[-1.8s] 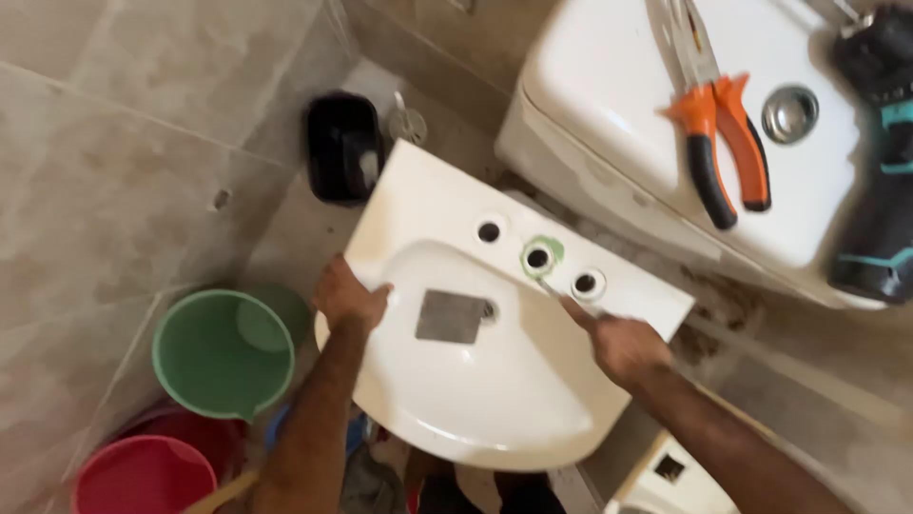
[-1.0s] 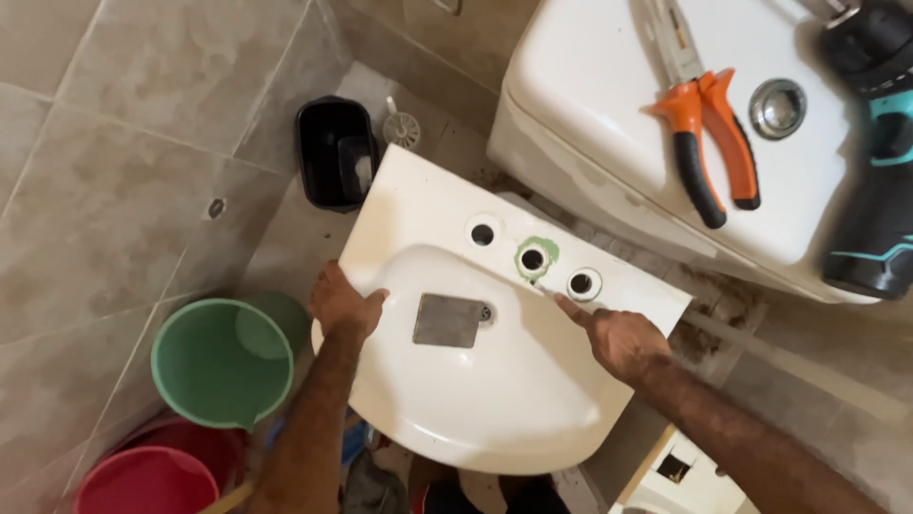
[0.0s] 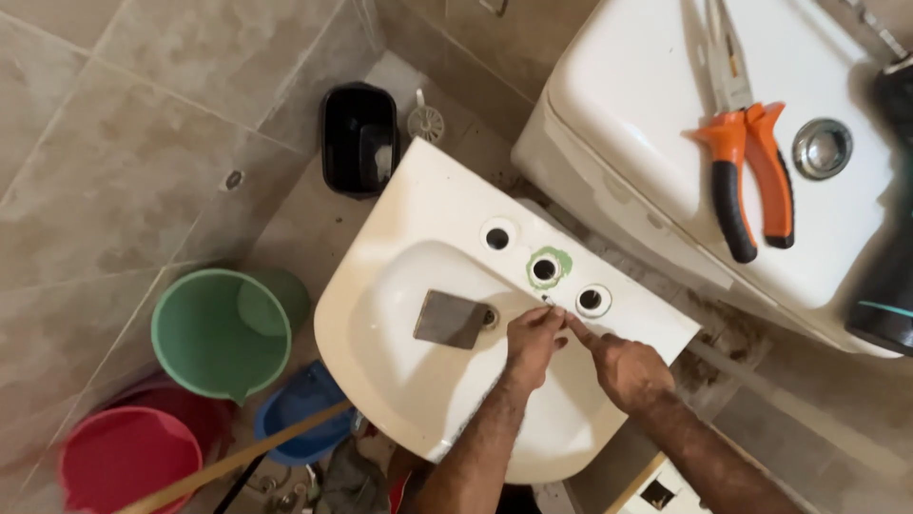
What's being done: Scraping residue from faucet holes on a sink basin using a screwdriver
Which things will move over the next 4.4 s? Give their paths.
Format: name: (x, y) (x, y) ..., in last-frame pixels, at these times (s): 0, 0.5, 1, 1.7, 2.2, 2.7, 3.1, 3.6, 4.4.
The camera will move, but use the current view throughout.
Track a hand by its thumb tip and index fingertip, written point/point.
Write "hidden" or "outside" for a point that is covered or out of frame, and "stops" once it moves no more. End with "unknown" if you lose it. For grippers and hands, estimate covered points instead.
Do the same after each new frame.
screwdriver with orange and black handle: (586, 336) (582, 333) (588, 332) (556, 369) (576, 361) (582, 352) (586, 364) (585, 363) (588, 351)
left hand: (560, 309)/(562, 313) (555, 303)/(555, 304) (561, 301)/(562, 307) (550, 308)/(552, 323) (558, 304)/(563, 315) (562, 308)/(570, 317) (566, 304)/(574, 320) stops
right hand: (601, 354)/(568, 318) (598, 348)/(564, 310) (602, 348)/(572, 313) (552, 398)/(564, 354) (574, 383)/(574, 345) (584, 379)/(580, 344) (584, 383)/(582, 349) (582, 380)/(580, 346) (588, 374)/(582, 335)

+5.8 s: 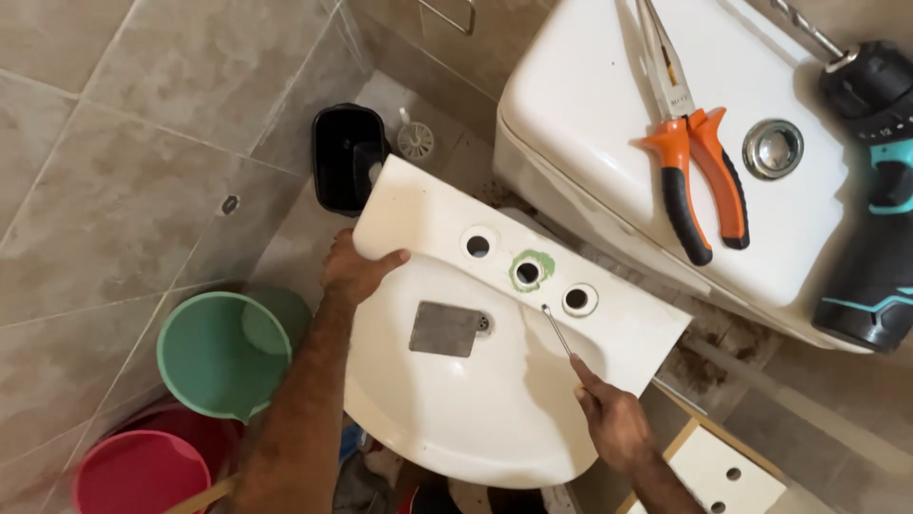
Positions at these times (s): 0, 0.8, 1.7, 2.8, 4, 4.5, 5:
screwdriver with orange and black handle: (578, 366) (569, 347) (567, 359) (563, 341) (589, 324) (587, 324) (603, 333)
right hand: (578, 380)/(574, 346) (572, 375)/(570, 342) (564, 377)/(564, 343) (564, 361)/(562, 329) (591, 341)/(577, 326) (603, 344)/(586, 326) (624, 358)/(606, 343)

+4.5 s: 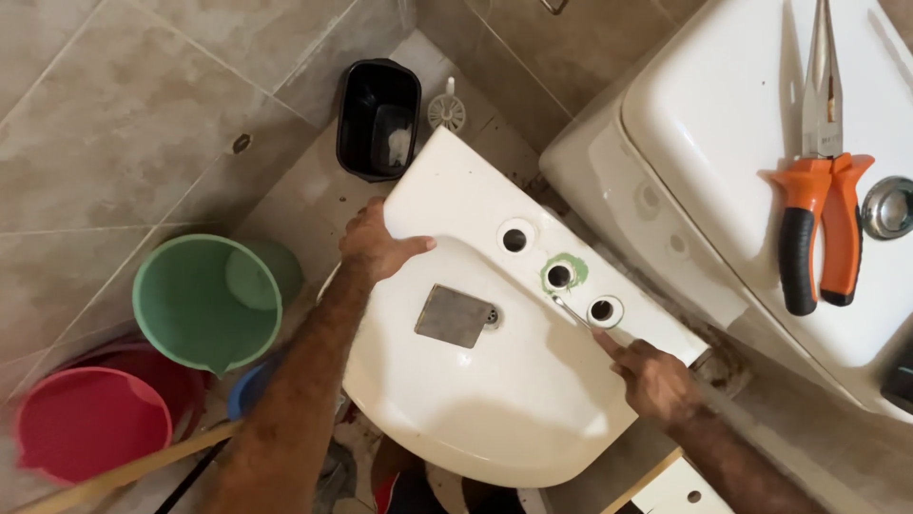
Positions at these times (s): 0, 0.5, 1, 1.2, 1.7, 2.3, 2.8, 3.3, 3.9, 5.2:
screwdriver with orange and black handle: (606, 341) (619, 352) (611, 341) (620, 355) (617, 356) (597, 344) (598, 349) (600, 350) (590, 340) (553, 333)
right hand: (620, 363)/(604, 343) (637, 381)/(620, 362) (624, 369)/(608, 335) (628, 373)/(606, 344) (616, 371)/(602, 345) (602, 368)/(589, 336) (599, 371)/(588, 347) (607, 375)/(594, 349) (599, 365)/(583, 334) (547, 366)/(553, 323)

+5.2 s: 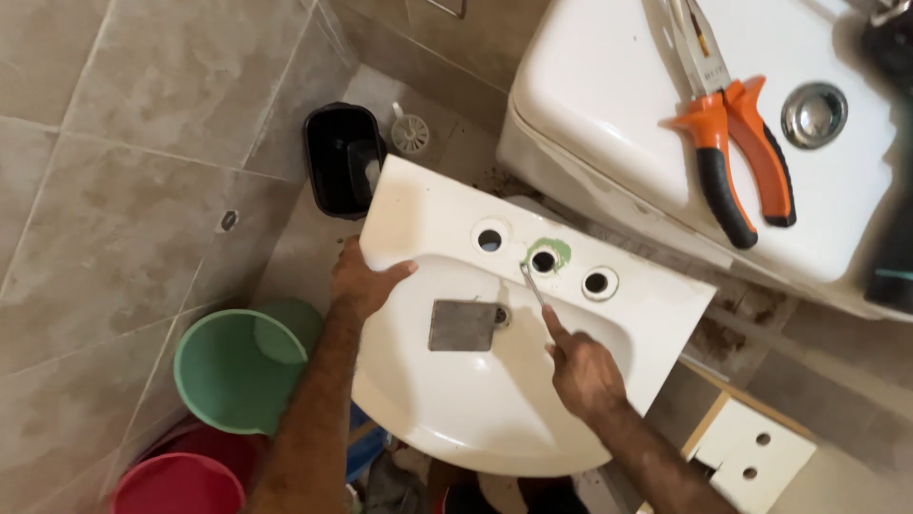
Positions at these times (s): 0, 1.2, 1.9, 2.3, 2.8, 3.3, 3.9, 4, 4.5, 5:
screwdriver with orange and black handle: (552, 321) (554, 329) (549, 328) (546, 346) (540, 340) (538, 339) (539, 334) (538, 334) (539, 319) (533, 323)
right hand: (554, 355)/(550, 311) (554, 357)/(551, 315) (546, 356)/(546, 315) (539, 361)/(542, 316) (532, 358)/(538, 317) (531, 357)/(537, 316) (530, 363)/(538, 322) (531, 361)/(538, 322) (527, 354)/(534, 310) (522, 351)/(530, 314)

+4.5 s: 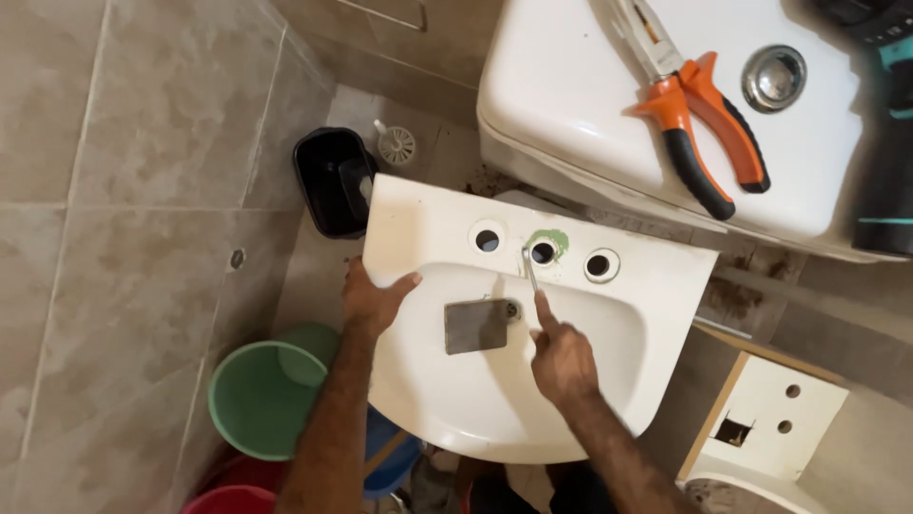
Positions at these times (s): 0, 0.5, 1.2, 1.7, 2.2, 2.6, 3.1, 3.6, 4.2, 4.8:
screwdriver with orange and black handle: (545, 311) (539, 316) (538, 326) (535, 319) (533, 325) (530, 333) (534, 337) (533, 325) (631, 283) (629, 260)
right hand: (538, 347)/(539, 303) (532, 345)/(535, 308) (527, 346)/(533, 309) (524, 339)/(531, 300) (523, 346)/(532, 304) (529, 345)/(531, 306) (529, 344)/(532, 303) (528, 339)/(532, 297) (634, 306)/(630, 302) (666, 276)/(627, 256)

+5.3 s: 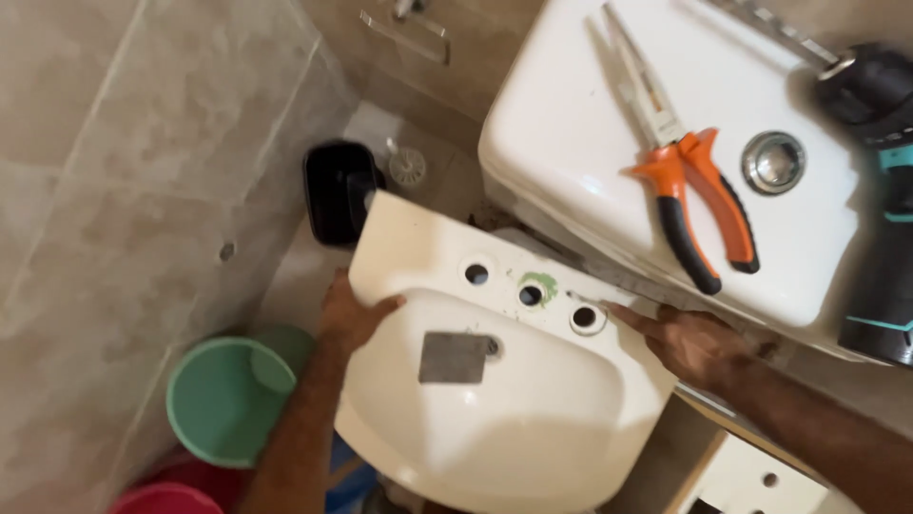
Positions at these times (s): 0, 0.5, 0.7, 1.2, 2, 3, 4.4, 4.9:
screwdriver with orange and black handle: (626, 316) (629, 317) (616, 316) (612, 317) (589, 354) (552, 361) stops
right hand: (639, 332)/(602, 298) (642, 334)/(608, 303) (640, 336)/(608, 306) (627, 336)/(598, 311) (597, 373)/(582, 320) (544, 377)/(548, 329) (542, 366)/(545, 318) (550, 367)/(553, 318)

